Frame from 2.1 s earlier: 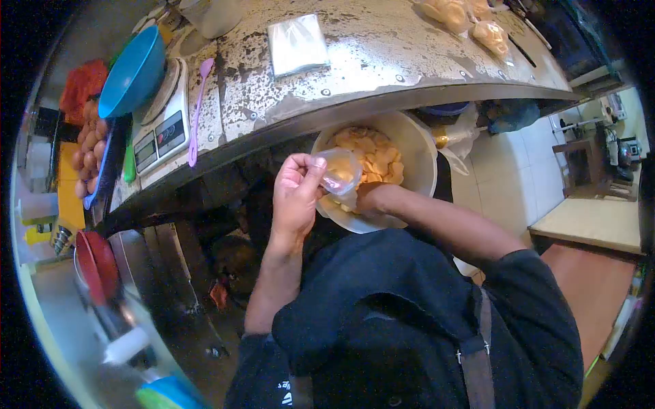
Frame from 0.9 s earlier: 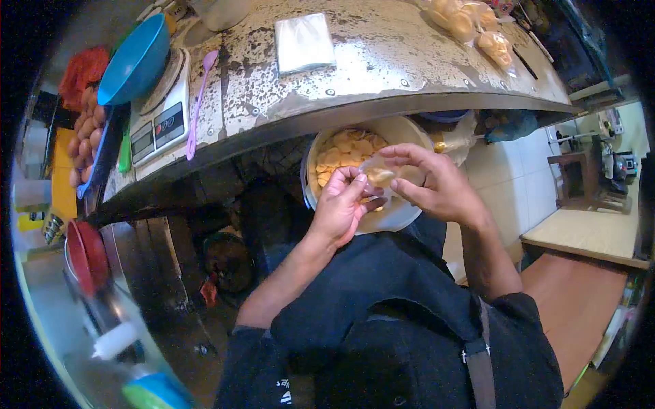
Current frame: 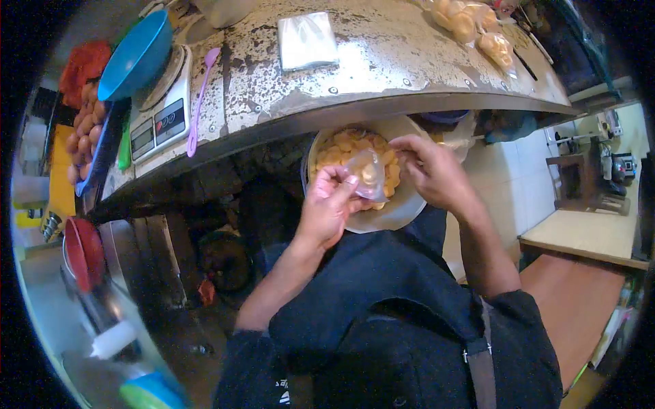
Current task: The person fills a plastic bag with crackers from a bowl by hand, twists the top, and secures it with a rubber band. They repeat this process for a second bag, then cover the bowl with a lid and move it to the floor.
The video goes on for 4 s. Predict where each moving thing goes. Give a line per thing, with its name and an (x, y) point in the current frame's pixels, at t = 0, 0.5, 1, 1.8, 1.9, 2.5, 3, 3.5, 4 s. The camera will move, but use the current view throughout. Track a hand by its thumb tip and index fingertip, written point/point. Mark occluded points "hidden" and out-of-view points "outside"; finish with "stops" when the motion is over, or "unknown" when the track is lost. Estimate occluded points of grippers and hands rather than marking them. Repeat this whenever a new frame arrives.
clear plastic bag of crackers: (366, 176) (331, 190) (361, 188) (377, 176) (378, 177) (359, 190) (371, 206) (382, 231) (340, 231)
left hand: (353, 174)/(348, 170) (326, 172)/(320, 170) (347, 166)/(348, 166) (365, 173)/(359, 156) (365, 176)/(359, 159) (346, 171)/(337, 145) (384, 188)/(384, 167) (395, 212)/(405, 202) (371, 221)/(375, 184)
right hand: (403, 158)/(396, 136) (371, 217)/(372, 208) (358, 204)/(355, 201) (395, 167)/(394, 153) (395, 164)/(398, 147) (385, 198)/(384, 182) (360, 190)/(374, 171) (391, 158)/(406, 142) (387, 194)/(356, 151)

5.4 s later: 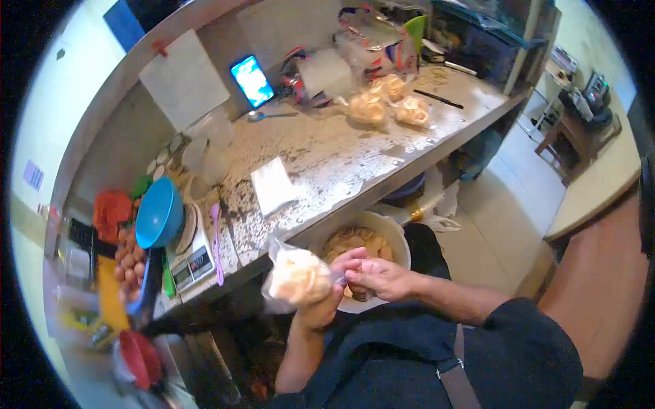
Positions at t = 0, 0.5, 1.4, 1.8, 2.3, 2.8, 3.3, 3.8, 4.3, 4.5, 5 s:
clear plastic bag of crackers: (297, 277) (355, 253) (374, 288) (373, 293) (379, 300) (376, 288) (383, 291) (380, 290) (409, 310) (427, 328) (409, 320)
left hand: (333, 277)/(364, 262) (353, 285)/(359, 280) (373, 274)/(370, 272) (369, 266)/(367, 265) (377, 274)/(380, 271) (363, 263)/(363, 258) (375, 272)/(370, 265) (370, 265)/(371, 261) (417, 297)/(414, 293) (460, 340)/(451, 342) (417, 328)/(406, 328)
right hand: (344, 276)/(331, 284) (386, 294)/(378, 288) (378, 280)/(379, 269) (373, 268)/(376, 267) (379, 269)/(380, 275) (376, 272)/(377, 264) (387, 278)/(382, 274) (397, 286)/(388, 273) (441, 316)/(437, 298) (458, 327)/(452, 310) (415, 317)/(408, 310)

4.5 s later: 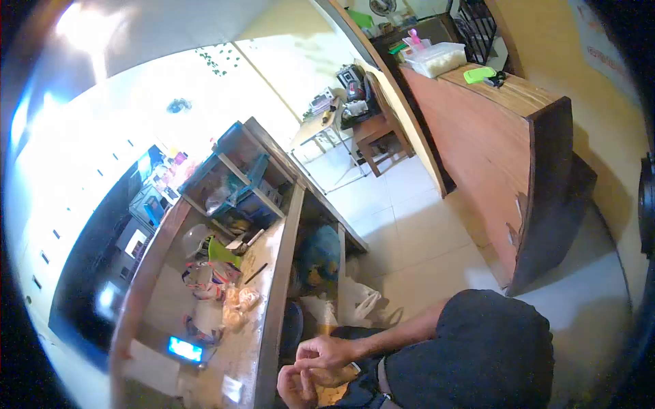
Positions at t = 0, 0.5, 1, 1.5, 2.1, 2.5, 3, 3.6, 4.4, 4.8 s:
clear plastic bag of crackers: (331, 377) (330, 383) (314, 362) (220, 342) (215, 350) stops
left hand: (305, 369)/(303, 373) (295, 383)/(291, 387) (288, 398)/(280, 396) outside (240, 388)/(236, 384) (234, 388)/(229, 389) (227, 392)/(228, 393) (223, 394)/(222, 392) (228, 390)/(227, 391) (232, 391)/(229, 391)
right hand: (298, 365)/(301, 361) (294, 380)/(301, 380) (285, 364)/(281, 360) (204, 345)/(197, 341) (238, 389)/(234, 386) stops

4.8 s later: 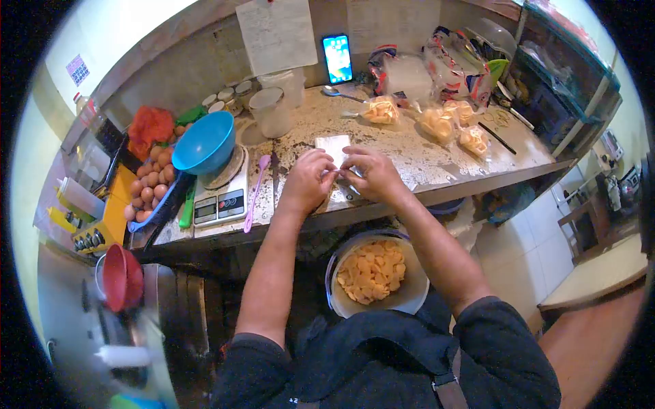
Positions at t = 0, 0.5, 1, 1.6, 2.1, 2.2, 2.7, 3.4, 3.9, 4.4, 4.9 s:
empty clear plastic bag: hidden hidden hidden hidden hidden hidden hidden (346, 161) (435, 173) (419, 235) (403, 254)
pack of folded plastic bags: (334, 153) (342, 152) (337, 155) (338, 159) (330, 156) (331, 154) (333, 154) (328, 149) (328, 152) (326, 151) (311, 134)
left hand: (335, 170)/(332, 166) (330, 168)/(336, 162) (337, 172)/(335, 167) (324, 172)/(328, 165) (321, 169)/(324, 160) (326, 168)/(329, 159) (326, 167)/(328, 162) (315, 162)/(317, 158) (310, 169)/(314, 153) (340, 182)/(337, 168) (334, 156)/(319, 142)
right hand: (345, 171)/(347, 166) (346, 174)/(347, 171) (348, 170)/(350, 167) (349, 179)/(350, 176) (342, 176)/(341, 167) (343, 168)/(343, 163) (342, 171)/(347, 169) (380, 158)/(379, 159) (471, 175)/(468, 161) (445, 205)/(437, 203) (427, 237)/(413, 229)

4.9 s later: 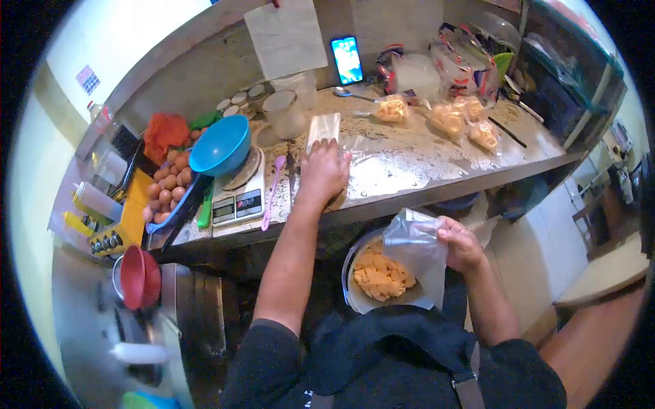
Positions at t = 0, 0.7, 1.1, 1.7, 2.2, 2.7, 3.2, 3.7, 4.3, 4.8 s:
empty clear plastic bag: (417, 248) (394, 281) (390, 287) (386, 295) (391, 293) (390, 280) (393, 269) (376, 287) (370, 286) (382, 283)
left hand: (348, 154)/(333, 142) (366, 273)/(367, 273) (368, 286)/(362, 286) (375, 288)/(373, 287) (375, 291)/(376, 290) (375, 277)/(377, 266) (359, 278)/(364, 279) (344, 280)/(341, 286) (363, 282)/(367, 293) (364, 275)/(369, 277)
right hand: (440, 230)/(426, 223) (397, 256)/(400, 259) (387, 276)/(387, 253) (386, 288)/(390, 280) (387, 281)/(390, 279) (396, 249)/(398, 256) (431, 224)/(432, 231) (426, 279)/(423, 261) (375, 290)/(370, 258) (381, 265)/(384, 268)

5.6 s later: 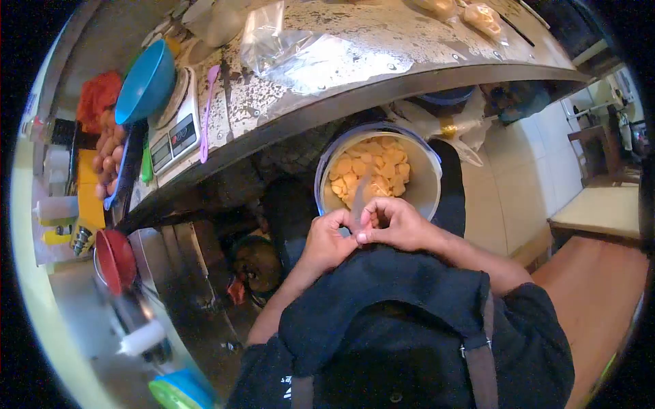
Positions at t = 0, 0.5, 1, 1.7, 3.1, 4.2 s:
left hand: (368, 233)/(355, 228) (368, 236)/(351, 232) (329, 206)/(327, 204) (353, 241)/(344, 237) (359, 201)/(354, 203) (364, 225)/(360, 205)
right hand: (361, 235)/(368, 223) (358, 235)/(356, 220) (372, 211)/(376, 207) (372, 160)/(376, 158) (481, 397)/(481, 396) (360, 168)/(353, 149)

